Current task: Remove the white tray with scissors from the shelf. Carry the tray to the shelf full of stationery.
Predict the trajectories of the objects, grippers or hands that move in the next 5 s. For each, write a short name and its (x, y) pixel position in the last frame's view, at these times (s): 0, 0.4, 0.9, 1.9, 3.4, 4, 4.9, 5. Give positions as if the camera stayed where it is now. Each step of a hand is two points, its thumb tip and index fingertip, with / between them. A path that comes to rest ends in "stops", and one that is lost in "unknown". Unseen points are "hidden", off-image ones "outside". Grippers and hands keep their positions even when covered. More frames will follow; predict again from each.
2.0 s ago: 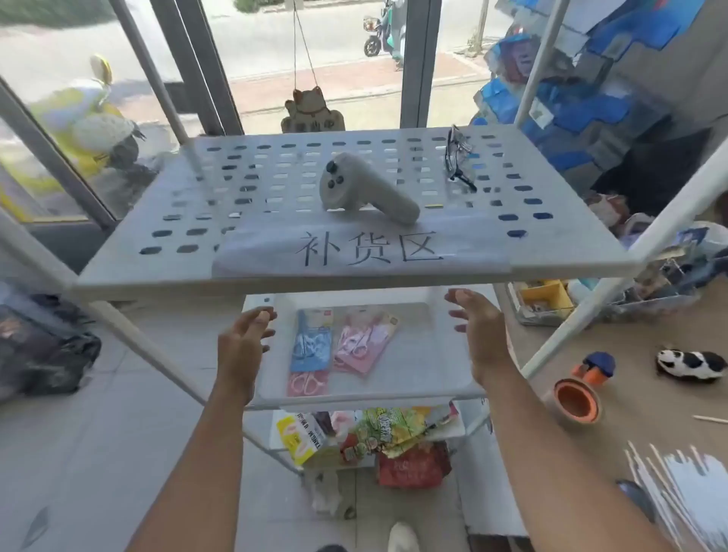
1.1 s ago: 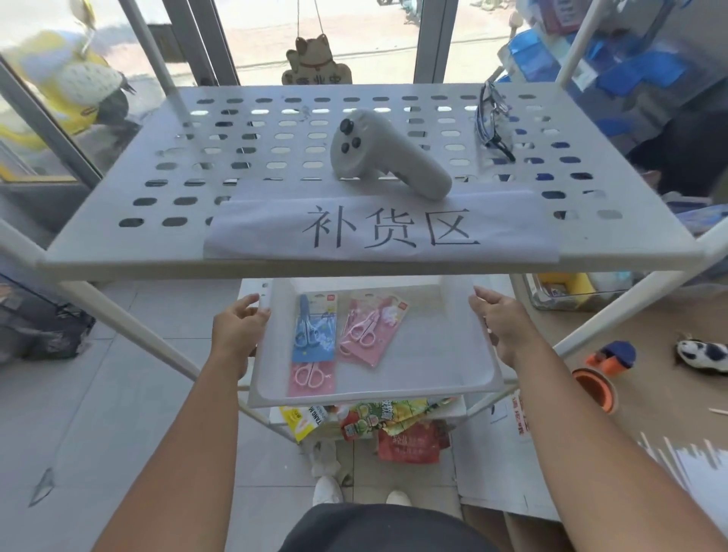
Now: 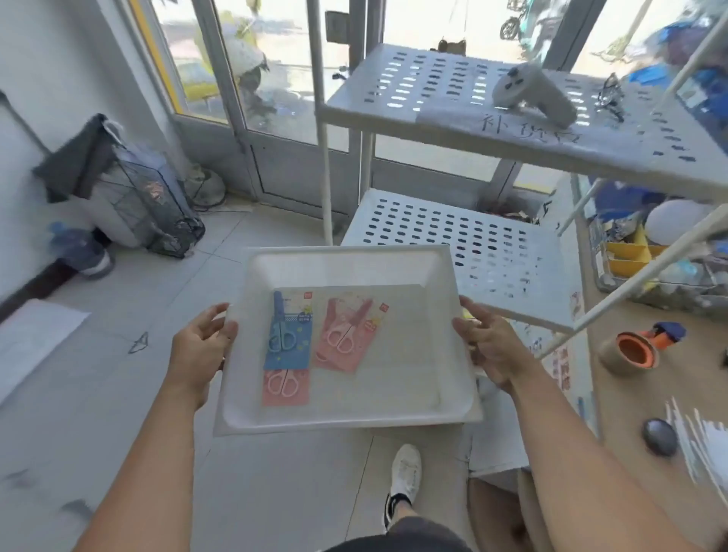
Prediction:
white plastic tray: (348, 339) (166, 419) outside outside hidden hidden outside outside
left hand: (233, 320)/(231, 302) outside outside unknown
right hand: (449, 322)/(448, 296) (258, 360)/(269, 319) (33, 403)/outside outside unknown

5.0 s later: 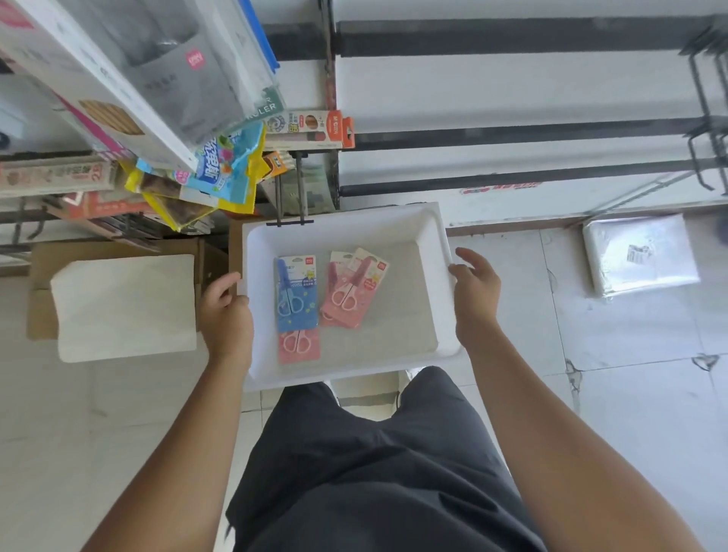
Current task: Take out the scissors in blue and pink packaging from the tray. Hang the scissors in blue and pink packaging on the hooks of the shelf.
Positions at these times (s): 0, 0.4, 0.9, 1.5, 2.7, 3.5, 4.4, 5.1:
scissors in blue packaging: (297, 293) (297, 293) (307, 284) (303, 276) (355, 232) hidden hidden hidden
scissors in pink packaging: (355, 288) (355, 288) (355, 294) (363, 282) (452, 215) hidden hidden hidden
left hand: (242, 302)/(240, 274) (286, 290)/(285, 278) (318, 302)/(299, 278) (287, 272)/(281, 253) (332, 243)/(325, 213) unknown
right hand: (454, 270)/(455, 249) (404, 269)/(398, 259) (365, 281)/(358, 274) (344, 291)/(379, 289) (472, 228)/(466, 227) unknown

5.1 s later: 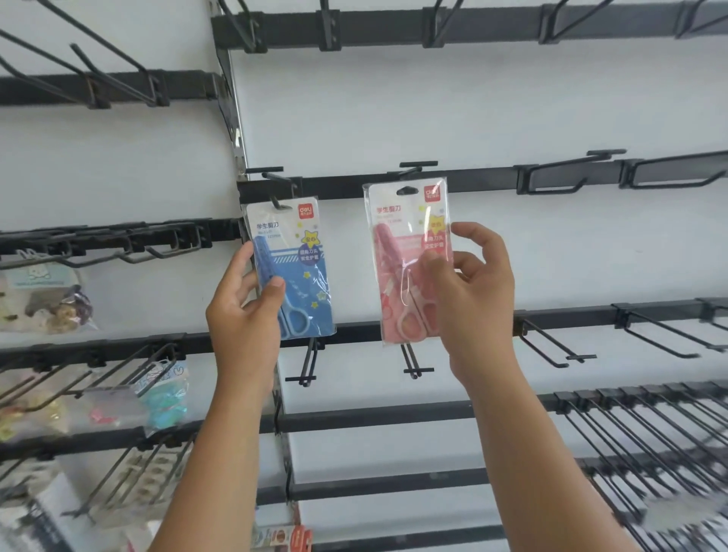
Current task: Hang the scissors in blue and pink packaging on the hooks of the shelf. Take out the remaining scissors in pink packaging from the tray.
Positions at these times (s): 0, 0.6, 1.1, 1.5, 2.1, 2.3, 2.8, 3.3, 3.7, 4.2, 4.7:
left hand: (278, 279)/(258, 238) (279, 280)/(264, 242) (286, 325)/(278, 302) (267, 443)/(264, 420) outside/(187, 550) outside outside outside outside outside outside
right hand: (436, 253)/(448, 228) (432, 259)/(441, 240) (447, 299)/(452, 273) (379, 416)/(372, 388) (271, 530)/(267, 519) outside outside outside outside outside outside

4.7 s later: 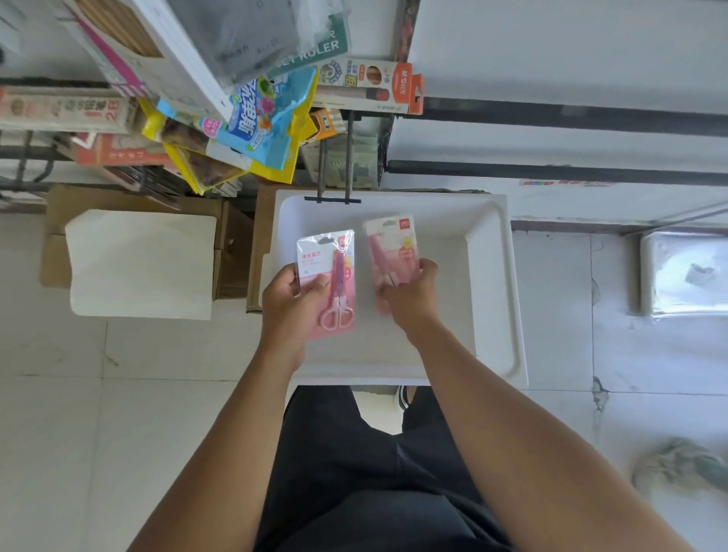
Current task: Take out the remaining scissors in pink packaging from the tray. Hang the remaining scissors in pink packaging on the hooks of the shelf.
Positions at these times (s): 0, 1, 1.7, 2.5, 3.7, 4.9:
scissors in pink packaging: (392, 259) outside hidden hidden hidden hidden
left hand: (323, 272)/(320, 261) (395, 121)/(423, 11) unknown
right hand: (382, 287)/(409, 265) outside unknown

